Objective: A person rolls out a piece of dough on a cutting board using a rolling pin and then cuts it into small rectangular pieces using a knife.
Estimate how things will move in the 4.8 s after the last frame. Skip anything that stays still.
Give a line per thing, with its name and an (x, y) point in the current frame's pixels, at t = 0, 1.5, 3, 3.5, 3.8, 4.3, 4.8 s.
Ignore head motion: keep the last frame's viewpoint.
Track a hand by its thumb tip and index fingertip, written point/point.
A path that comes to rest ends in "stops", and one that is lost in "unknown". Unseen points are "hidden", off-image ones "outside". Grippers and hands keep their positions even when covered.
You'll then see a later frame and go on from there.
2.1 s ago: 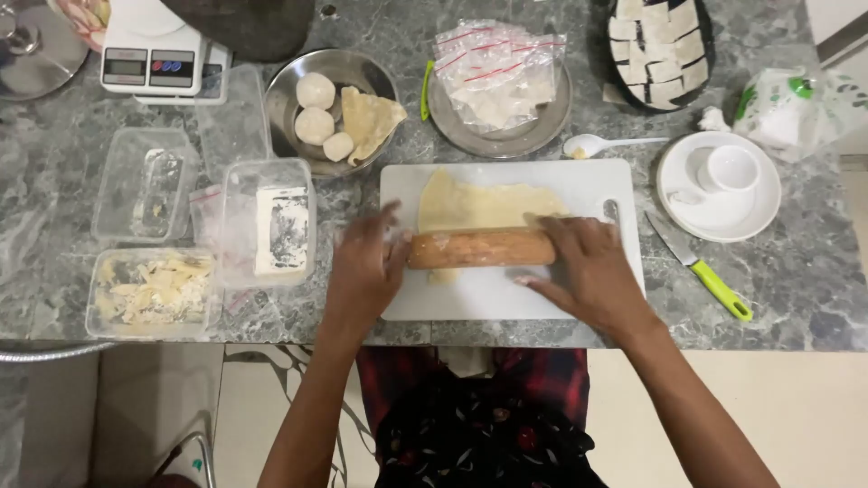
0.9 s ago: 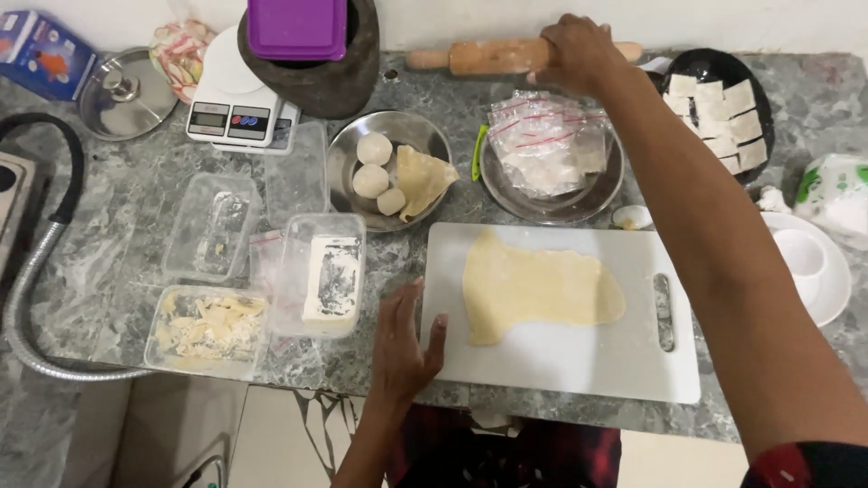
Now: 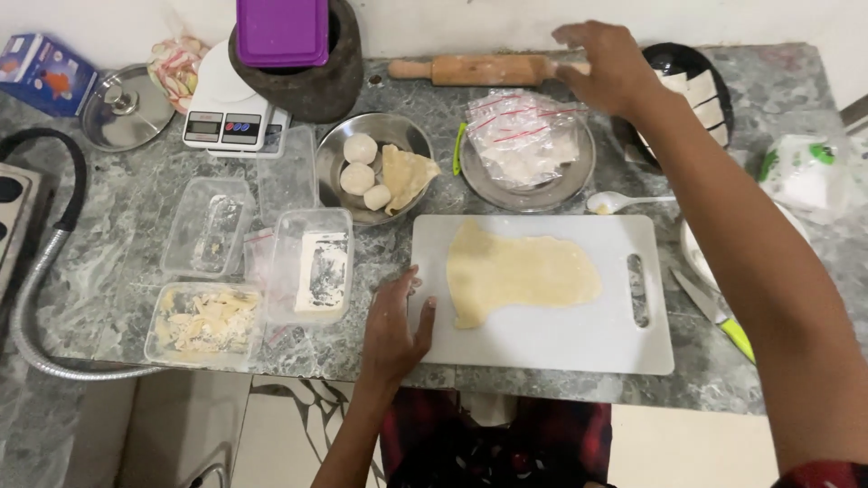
left hand: (432, 301)/(415, 271) (471, 258)/(463, 235) (377, 171)/(343, 145) (366, 142)/(352, 121) (385, 180)/(372, 173) (381, 195)/(377, 184) (358, 178)/(358, 152)
right hand: (557, 69)/(554, 35) (616, 236)/(619, 235) (652, 214)/(649, 203) (647, 215)/(645, 202) (647, 213)/(645, 202) (645, 215)/(640, 203) (657, 208)/(653, 195)

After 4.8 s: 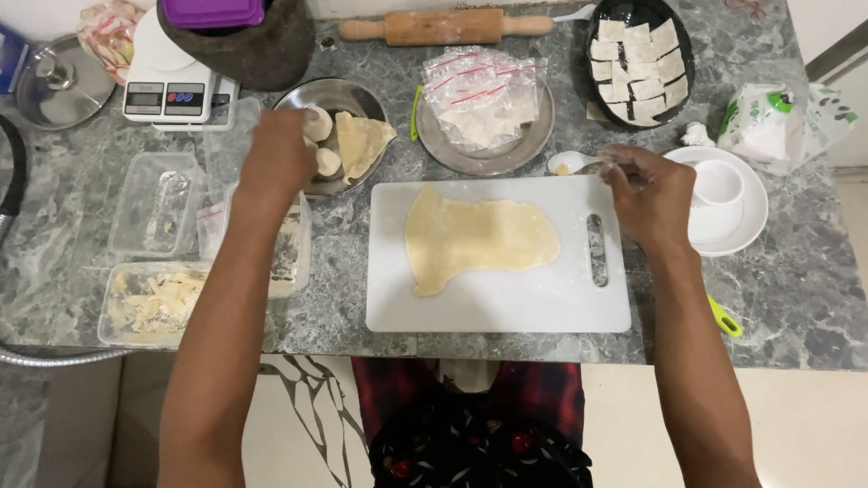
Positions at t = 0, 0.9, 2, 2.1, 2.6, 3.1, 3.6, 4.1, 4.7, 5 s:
black oval tray of dough squares: (639, 61) (639, 61) (639, 61) (639, 61) (639, 61) (639, 61) (639, 61) (653, 53) stops
left hand: (308, 148)/(307, 120) (329, 177)/(316, 151) (397, 245)/(388, 211) (387, 249)/(379, 217) (410, 248)/(401, 215) (388, 253)/(373, 230) (386, 263)/(371, 246) stops
right hand: (612, 167)/(608, 153) (610, 168)/(609, 153) (685, 237)/(689, 228) (692, 264)/(700, 253) (689, 302)/(699, 285) (677, 263)/(689, 249) (589, 140)/(594, 119) (611, 133)/(601, 103) (580, 127)/(566, 116) (584, 126)/(580, 122)

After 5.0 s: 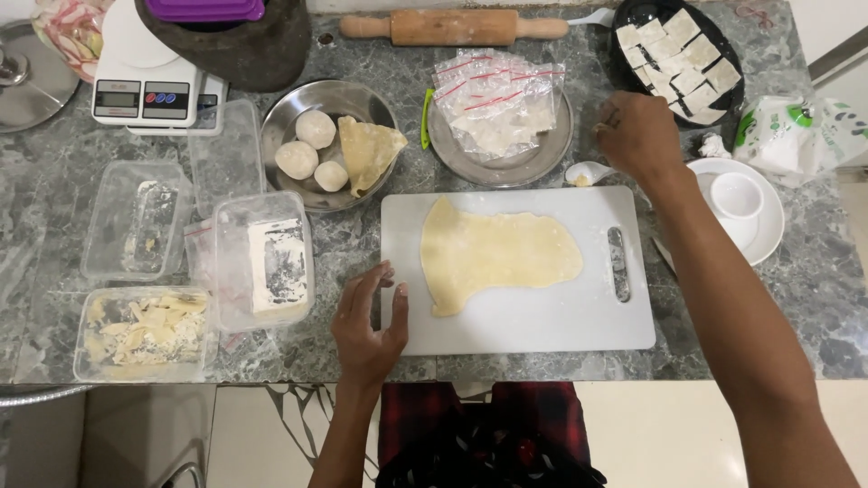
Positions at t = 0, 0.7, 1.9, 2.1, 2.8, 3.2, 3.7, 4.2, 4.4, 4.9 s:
small beige rectangular template: (604, 125) (561, 233) (563, 225) (566, 219) (564, 235) (529, 253) (445, 286) stops
left hand: (400, 288)/(387, 267) (405, 286)/(395, 264) (411, 288)/(401, 266) (406, 286)/(395, 266) (402, 286)/(387, 269) (409, 292)/(397, 267) (411, 298)/(400, 270) (410, 294)/(400, 265) (413, 297)/(404, 269) (416, 302)/(411, 269)
right hand: (601, 136)/(597, 132) (574, 221)/(557, 203) (569, 223)/(554, 182) (557, 234)/(548, 186) (567, 240)/(567, 213) (536, 250)/(525, 229) (458, 283)/(445, 255) (454, 302)/(441, 267) stops

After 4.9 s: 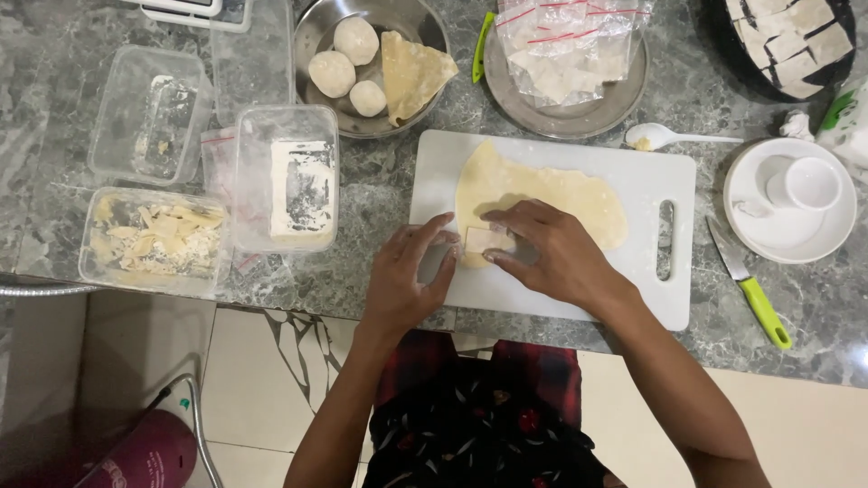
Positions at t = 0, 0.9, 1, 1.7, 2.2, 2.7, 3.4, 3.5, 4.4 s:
left hand: (450, 250)/(452, 214) (456, 260)/(465, 222) (456, 259)/(465, 222) (453, 257)/(462, 220) (452, 257)/(463, 221) (453, 258)/(464, 222) (498, 287)/(492, 246) (502, 290)/(494, 247) (489, 251)/(470, 200)
right hand: (492, 255)/(486, 218) (503, 250)/(492, 207) (503, 250)/(494, 208) (503, 248)/(494, 211) (503, 247)/(495, 212) (503, 246)/(494, 212) (727, 242)/(746, 224) (740, 266)/(762, 258) (749, 292)/(769, 284)

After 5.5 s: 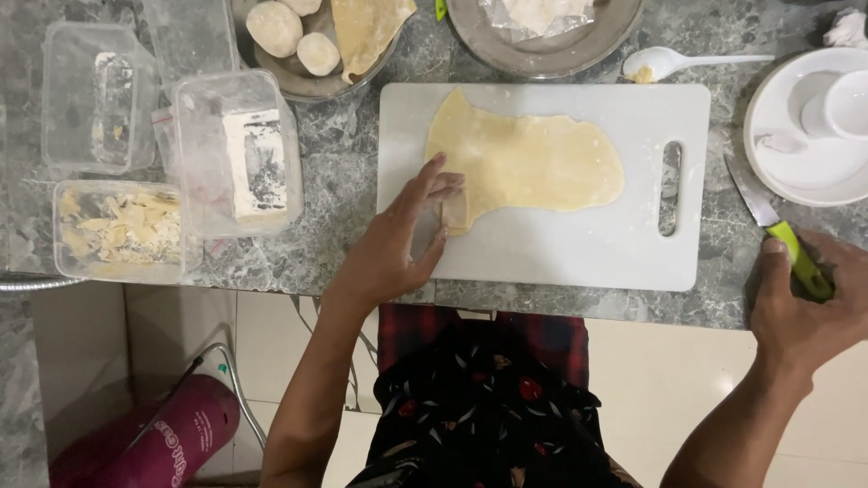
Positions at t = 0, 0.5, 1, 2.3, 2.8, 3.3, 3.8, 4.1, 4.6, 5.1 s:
left hand: (451, 234)/(443, 156) (451, 236)/(438, 165) (436, 236)/(428, 169) (459, 235)/(444, 178) (458, 236)/(441, 174) (458, 237)/(440, 174) (465, 238)/(438, 174) (471, 235)/(438, 170) (463, 236)/(434, 170) (472, 224)/(436, 165)
right hand: (781, 244)/(803, 238) (782, 243)/(803, 235) (785, 245)/(806, 247) (794, 247)/(776, 275) (789, 244)/(800, 240) (791, 246)/(798, 243) (790, 246)/(797, 242) (779, 243)/(801, 239) (795, 236)/(789, 218) (784, 233)/(799, 213)

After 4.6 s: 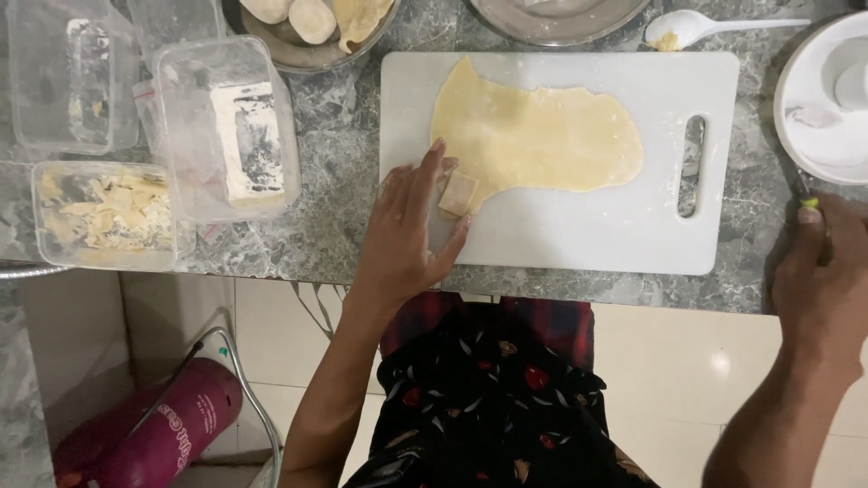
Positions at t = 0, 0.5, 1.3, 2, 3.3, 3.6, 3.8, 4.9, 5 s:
green-handled knife: (808, 201) (801, 207) (657, 207) (530, 180) stops
small beige rectangular template: (457, 194) (456, 194) (397, 175) (399, 179) hidden hidden hidden hidden hidden
left hand: (469, 219)/(439, 149) (479, 207)/(441, 143) (425, 192)/(386, 148) (412, 193)/(393, 156) (447, 203)/(422, 158) (447, 204)/(417, 153) (448, 205)/(415, 153) stops
right hand: (816, 216)/(809, 197) (804, 213)/(821, 192) (649, 228)/(655, 193) (542, 198)/(519, 169) (546, 186)/(532, 174) (550, 181)/(534, 176) (545, 183)/(533, 176) (549, 178)/(539, 176) (543, 176)/(532, 171)

